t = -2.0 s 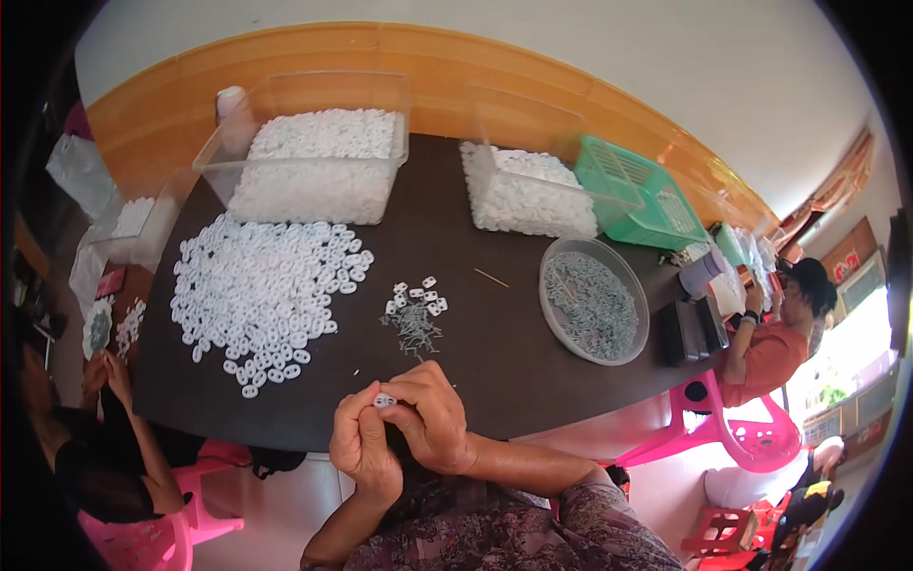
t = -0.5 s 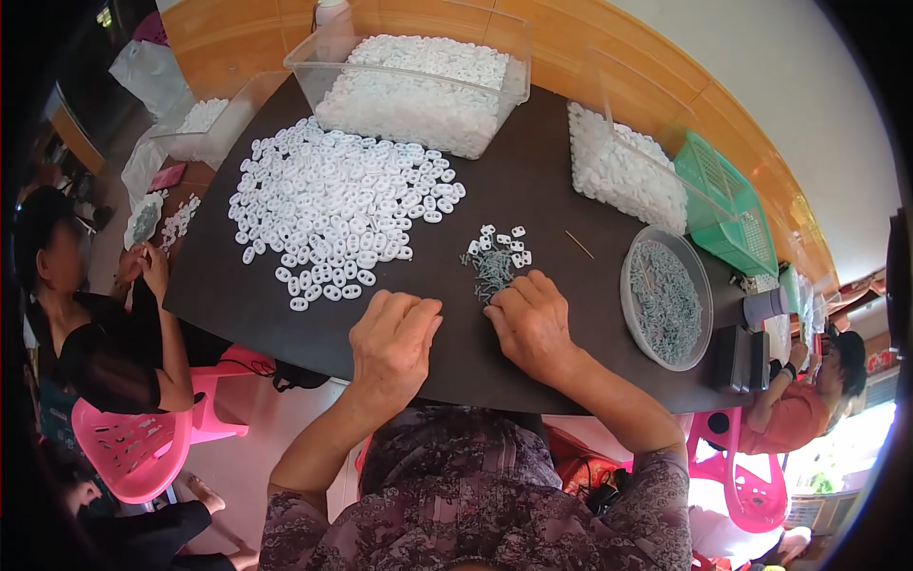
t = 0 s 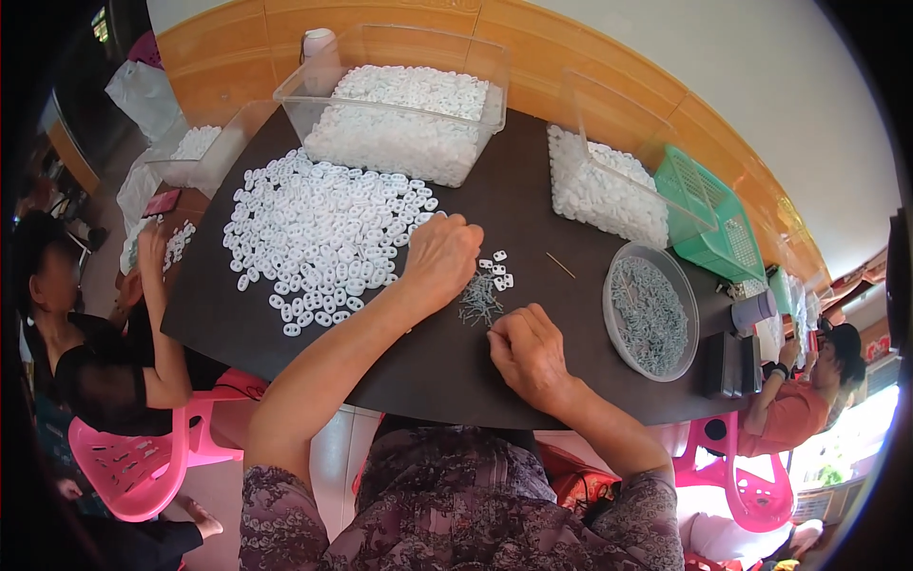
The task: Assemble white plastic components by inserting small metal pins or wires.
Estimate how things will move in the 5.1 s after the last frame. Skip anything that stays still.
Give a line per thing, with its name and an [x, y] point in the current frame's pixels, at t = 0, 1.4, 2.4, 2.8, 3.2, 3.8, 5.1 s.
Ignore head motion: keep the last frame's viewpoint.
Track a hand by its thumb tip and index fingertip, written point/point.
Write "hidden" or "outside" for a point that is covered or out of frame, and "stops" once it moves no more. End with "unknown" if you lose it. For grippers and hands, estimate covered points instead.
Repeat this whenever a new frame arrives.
small white two-hole insert: hidden [461, 326] [447, 356] [445, 356] [447, 357] [435, 351] [408, 364]
small metal pin: hidden [478, 337] [454, 360] [451, 358] [448, 356] [444, 352] [419, 365]
left hand: [471, 248]/[469, 248] [450, 319]/[447, 322] [443, 355]/[451, 355] [442, 358]/[450, 356] [446, 361]/[449, 359] [431, 353]/[438, 349] [400, 367]/[409, 357]
right hand: [497, 333]/[502, 332] [484, 343]/[487, 331] [463, 364]/[459, 339] [463, 367]/[458, 342] [457, 366]/[455, 344] [449, 358]/[448, 347] [400, 284]/[406, 275]

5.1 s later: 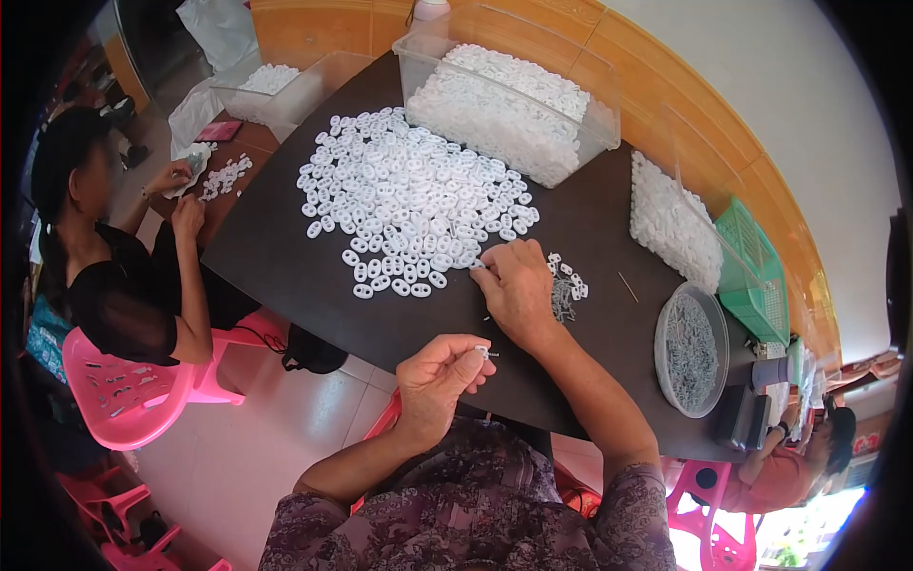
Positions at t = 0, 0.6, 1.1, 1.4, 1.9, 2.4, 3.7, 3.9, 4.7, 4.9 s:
small white two-hole insert: [482, 351] [452, 344] [448, 340] [449, 321] [476, 337] [488, 348] [485, 345] [488, 345] [494, 344] [502, 348]
small metal pin: [494, 354] [466, 346] [462, 340] [463, 322] [488, 338] [501, 348] hidden hidden hidden hidden
white oval two-hole cover: [476, 264] [480, 300] [482, 302] [484, 325] [509, 337] [512, 338] [500, 337] [497, 341] [496, 343] [503, 349]
left hand: [475, 353]/[484, 345] [448, 344]/[455, 335] [444, 340]/[450, 332] [447, 326]/[452, 313] [472, 338]/[477, 327] [487, 352]/[485, 334] [483, 351]/[483, 338] [487, 351]/[488, 335] [489, 353]/[493, 321] [492, 351]/[498, 324]
right hand: [481, 269]/[491, 262] [498, 316]/[496, 303] [491, 303]/[490, 291] [493, 330]/[492, 317] [513, 341]/[508, 324] [520, 341]/[515, 320] [511, 342]/[507, 325] [508, 346]/[506, 328] [500, 365]/[506, 335] [498, 369]/[511, 335]

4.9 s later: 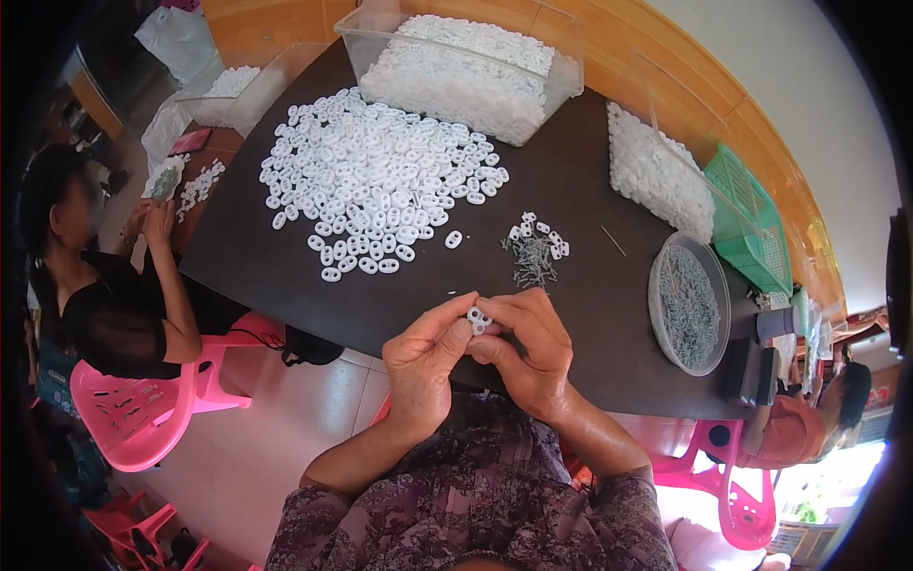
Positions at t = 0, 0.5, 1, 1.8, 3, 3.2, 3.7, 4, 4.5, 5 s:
small white two-hole insert: [476, 318] [477, 321] [472, 327] [468, 340] hidden hidden hidden hidden hidden hidden
white oval two-hole cover: [478, 320] [479, 322] [472, 327] [468, 340] hidden hidden hidden hidden hidden hidden
bunch of small white inserts: [551, 238] [551, 238] [551, 238] [551, 238] [551, 238] [551, 238] [541, 235] [564, 251] [563, 263] [523, 276]
left hand: [466, 323]/[470, 293] [464, 328]/[470, 300] [460, 334]/[465, 305] [453, 344]/[464, 325] [465, 300]/[467, 286] [477, 303]/[479, 289] [484, 297]/[490, 290] [482, 299]/[489, 290] [484, 302]/[487, 290] [474, 315]/[476, 298]
right hand: [476, 342]/[483, 304] [476, 339]/[487, 305] [463, 342]/[479, 310] [461, 345]/[476, 322] [615, 230]/[612, 224] [578, 248]/[575, 241] [554, 229]/[527, 215] [584, 252]/[559, 237] [566, 271]/[562, 252] [549, 341]/[538, 315]

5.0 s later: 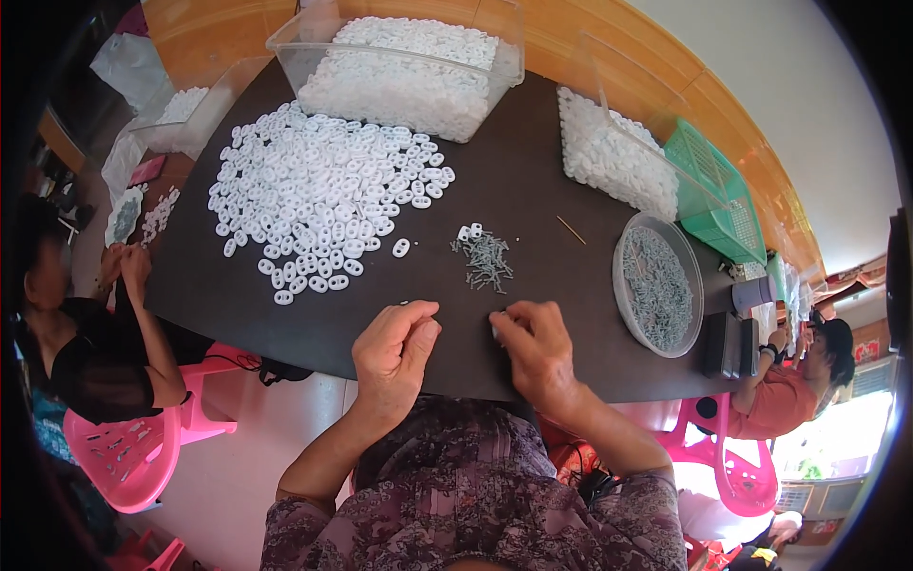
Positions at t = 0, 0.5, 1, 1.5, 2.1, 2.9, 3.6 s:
bunch of small white inserts: [475, 278] [424, 300] stops
small metal pin: hidden hidden hidden [498, 295] [487, 313] [444, 326] [444, 335]
left hand: [430, 323]/[431, 306] [405, 323]/[410, 305] [433, 326]/[441, 311] [437, 334]/[444, 318] [454, 345]/[461, 334] [441, 331]/[431, 296] [432, 338]/[435, 320]
right hand: [513, 340]/[498, 316] [489, 306]/[487, 289] [517, 302]/[517, 291] [506, 305]/[510, 299] [495, 316]/[500, 311] [454, 332]/[457, 318] [453, 341]/[453, 320]

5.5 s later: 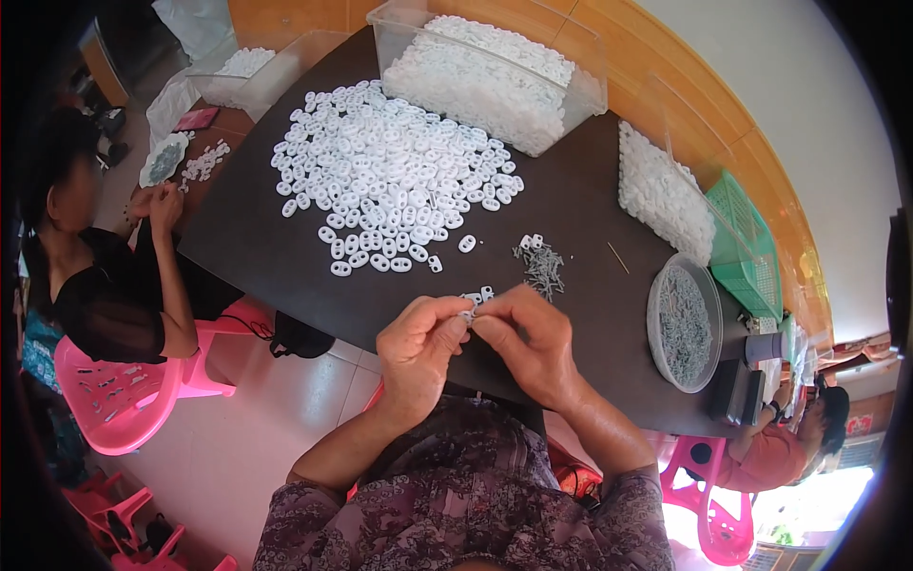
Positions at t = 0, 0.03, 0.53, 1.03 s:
white oval two-hole cover: [466, 243] [466, 243] [468, 247] [482, 299]
small white two-hole insert: [465, 315] [461, 314] [444, 311] [469, 312]
left hand: [464, 322]/[468, 307] [460, 319]/[464, 304] [441, 311]/[445, 295] [464, 312]/[470, 296]
right hand: [484, 321]/[487, 310] [486, 310]/[490, 299] [475, 251]/[475, 239] [493, 302]/[487, 287]

